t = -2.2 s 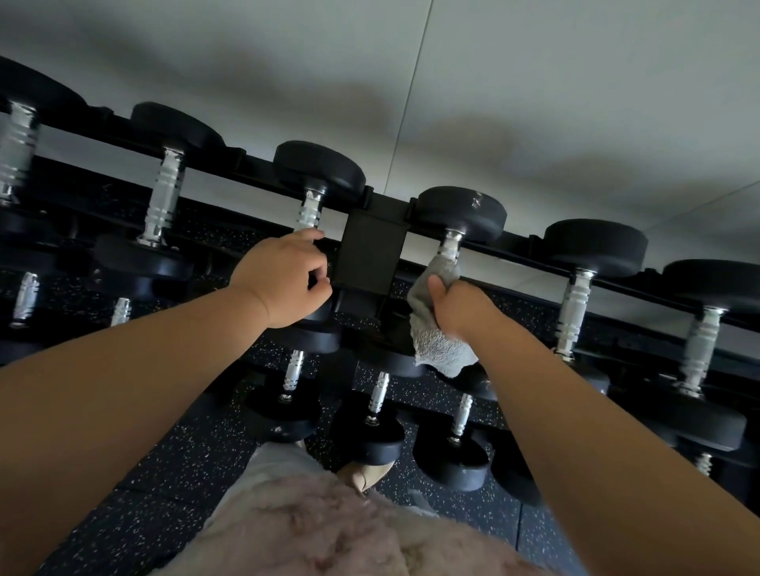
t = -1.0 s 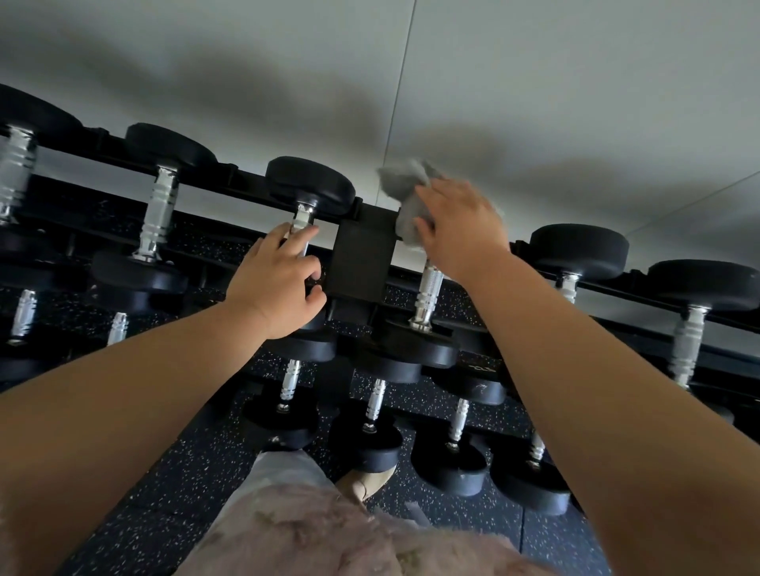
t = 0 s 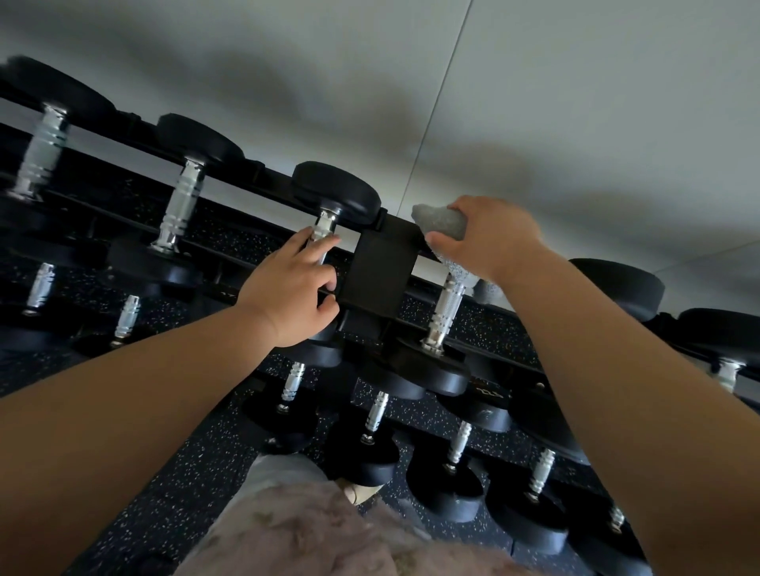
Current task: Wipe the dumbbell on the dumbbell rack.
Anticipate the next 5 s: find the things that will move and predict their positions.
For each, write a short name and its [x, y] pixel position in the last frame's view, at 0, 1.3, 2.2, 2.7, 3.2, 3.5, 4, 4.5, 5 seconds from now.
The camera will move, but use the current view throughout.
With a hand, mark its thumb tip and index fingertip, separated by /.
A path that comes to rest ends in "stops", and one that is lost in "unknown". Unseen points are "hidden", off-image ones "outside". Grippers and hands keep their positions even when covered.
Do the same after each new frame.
grey cleaning cloth: [449, 238] [488, 253] [478, 257] [481, 262] [484, 267] [471, 287] [457, 294] [471, 351] [512, 416]
left hand: [333, 297]/[326, 298] [330, 297]/[324, 299] [332, 298]/[326, 302] [330, 298]/[325, 302] [328, 296]/[327, 298] [327, 297]/[327, 297] [328, 295]/[327, 295] [331, 294]/[329, 295] [345, 312]/[347, 296]
right hand: [431, 233]/[453, 223] [517, 215]/[499, 240] [512, 224]/[508, 238] unknown

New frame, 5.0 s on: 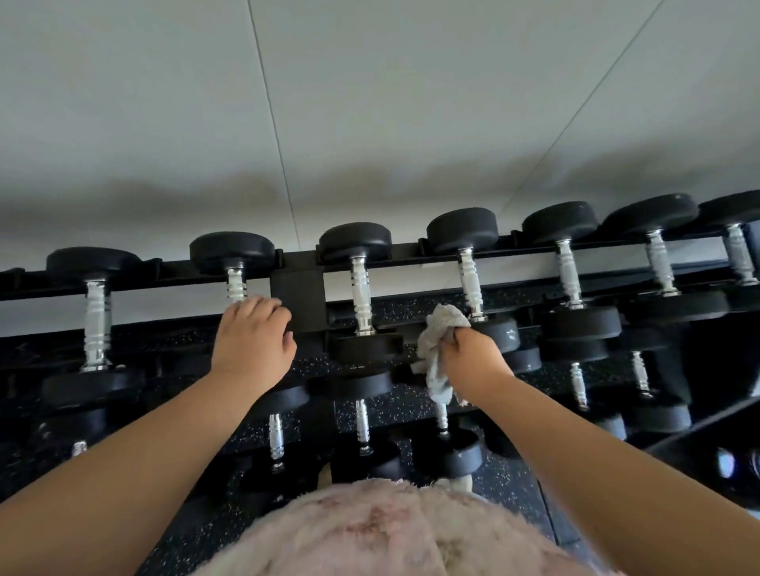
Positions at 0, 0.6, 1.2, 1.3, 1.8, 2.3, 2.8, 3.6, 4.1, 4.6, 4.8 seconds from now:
grey cleaning cloth: [438, 347] [525, 325] [480, 327] [489, 324] [484, 324] [497, 322] [481, 335] [491, 334] [488, 339] [489, 327] [487, 326]
left hand: [283, 338]/[279, 326] [414, 326]/[398, 315] [417, 340]/[400, 332] [415, 340]/[400, 331] [413, 336]/[398, 334] stops
right hand: [447, 335]/[446, 350] [537, 323]/[526, 330] [484, 349]/[480, 327] [498, 346]/[493, 323] [452, 358]/[442, 337] [453, 349]/[448, 331] [485, 354]/[472, 317] [508, 311]/[510, 302] [505, 315]/[505, 323] [504, 309]/[503, 304] [502, 304]/[490, 312]

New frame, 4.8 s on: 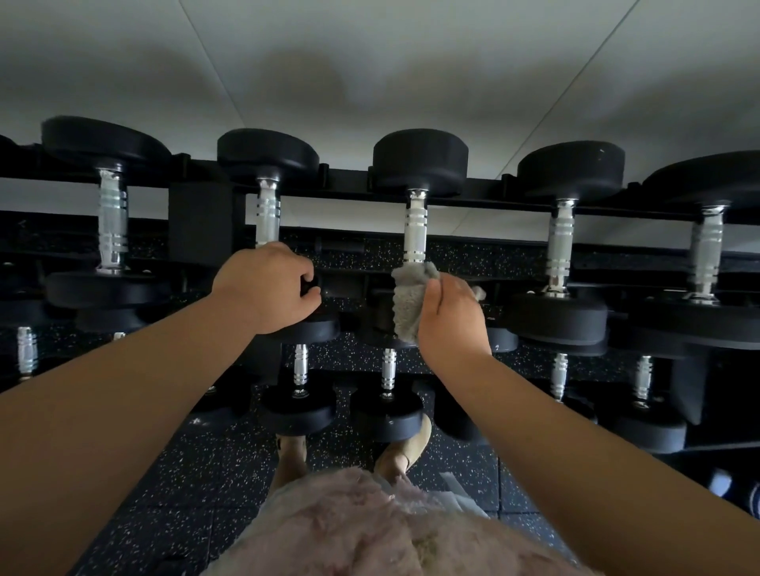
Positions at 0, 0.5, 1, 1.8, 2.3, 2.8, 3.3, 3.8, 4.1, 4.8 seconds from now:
grey cleaning cloth: [414, 299] [415, 258] [407, 229] [409, 244] [406, 234] [436, 202] [415, 158] [398, 166] [403, 177] [403, 174]
right hand: [438, 275]/[428, 282] [399, 235]/[421, 241] [399, 214]/[424, 214] [401, 268]/[420, 247] [397, 238]/[421, 236] [461, 169]/[453, 179] [373, 179]/[372, 140] [378, 148]/[381, 133] [397, 163]/[387, 133] [416, 196]/[391, 164]

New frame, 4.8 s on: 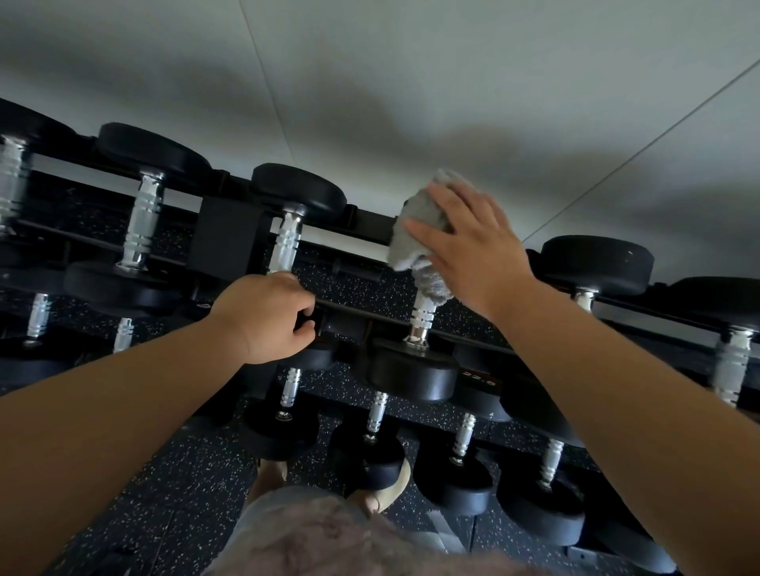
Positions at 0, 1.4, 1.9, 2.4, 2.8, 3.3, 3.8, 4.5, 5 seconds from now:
grey cleaning cloth: [425, 234] [441, 241] [467, 308] [570, 429] [579, 417] [567, 401] [539, 412] [571, 416] [565, 410]
left hand: [315, 321]/[307, 315] [313, 322]/[306, 315] [316, 325]/[306, 321] [367, 324]/[350, 312] [473, 361]/[456, 340] [465, 360]/[448, 354] stops
right hand: [434, 257]/[415, 223] [459, 212]/[499, 202] [514, 286]/[502, 298] [607, 429]/[615, 405] [584, 407]/[585, 406] [545, 411]/[527, 372] [567, 428]/[557, 396] [586, 455]/[597, 384] [574, 435]/[567, 384]

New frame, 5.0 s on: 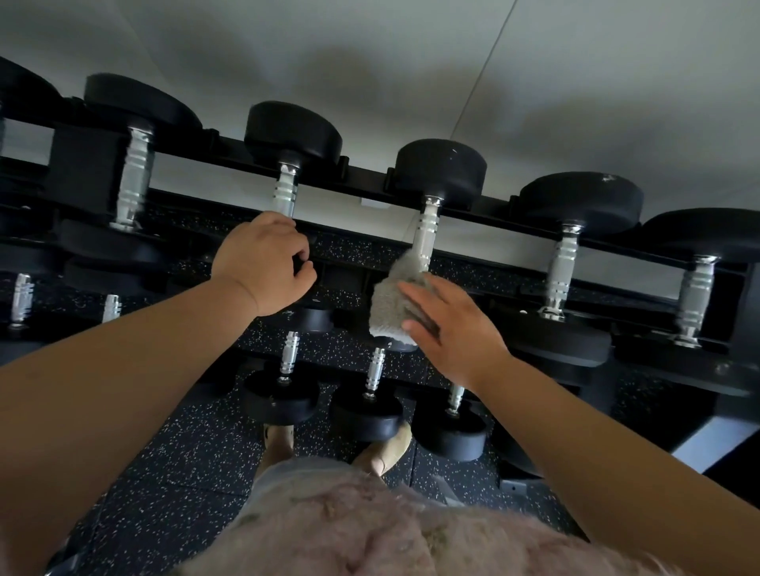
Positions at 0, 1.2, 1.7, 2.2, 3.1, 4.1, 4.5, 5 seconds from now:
grey cleaning cloth: [399, 302] [412, 288] [396, 274] [424, 280] [417, 254] [421, 253] [439, 169] [435, 151]
left hand: [310, 263]/[302, 265] [310, 268]/[300, 272] [313, 268]/[301, 273] [308, 272]/[298, 272] [310, 269]/[299, 272] [309, 265]/[305, 247] [304, 234]/[274, 184] [298, 237]/[275, 190]
right hand: [404, 322]/[402, 279] [388, 279]/[444, 264] [367, 287]/[420, 252] [395, 259]/[425, 253] [404, 215]/[409, 233] [436, 237]/[438, 256] [417, 171]/[454, 133] [442, 177]/[462, 132]

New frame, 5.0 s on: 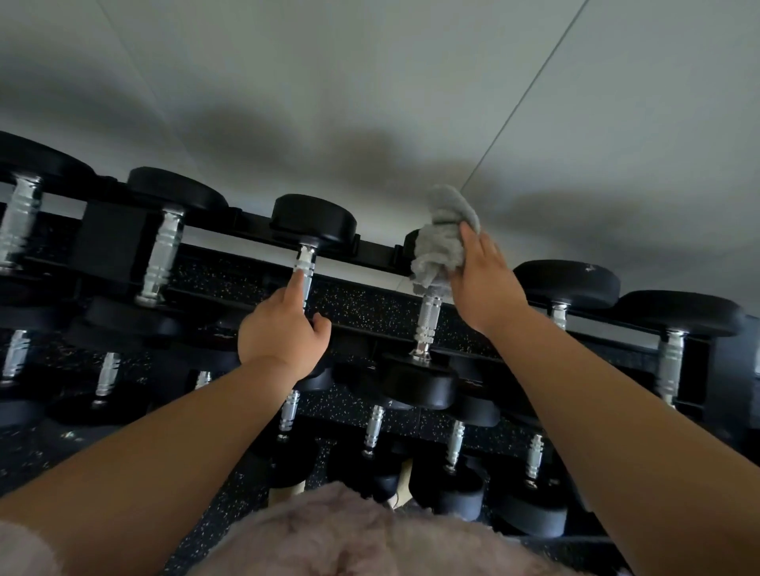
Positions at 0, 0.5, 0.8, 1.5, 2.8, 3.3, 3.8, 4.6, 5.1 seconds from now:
grey cleaning cloth: [442, 240] [424, 252] [413, 255] [441, 256] [426, 255] [431, 252] [442, 249] [530, 393] [527, 392]
left hand: [316, 313]/[297, 269] [316, 312]/[294, 267] [315, 312]/[293, 269] [314, 316]/[296, 271] [309, 313]/[296, 272] [312, 312]/[294, 271] [312, 313]/[297, 273] [457, 366]/[456, 335] [470, 370]/[454, 356]
right hand: [449, 263]/[465, 224] [432, 241]/[439, 230] [421, 220]/[429, 234] [451, 233]/[464, 239] [405, 231]/[411, 233] [424, 291]/[410, 275] [449, 284]/[440, 253] [546, 393]/[531, 377] [529, 406]/[540, 382]

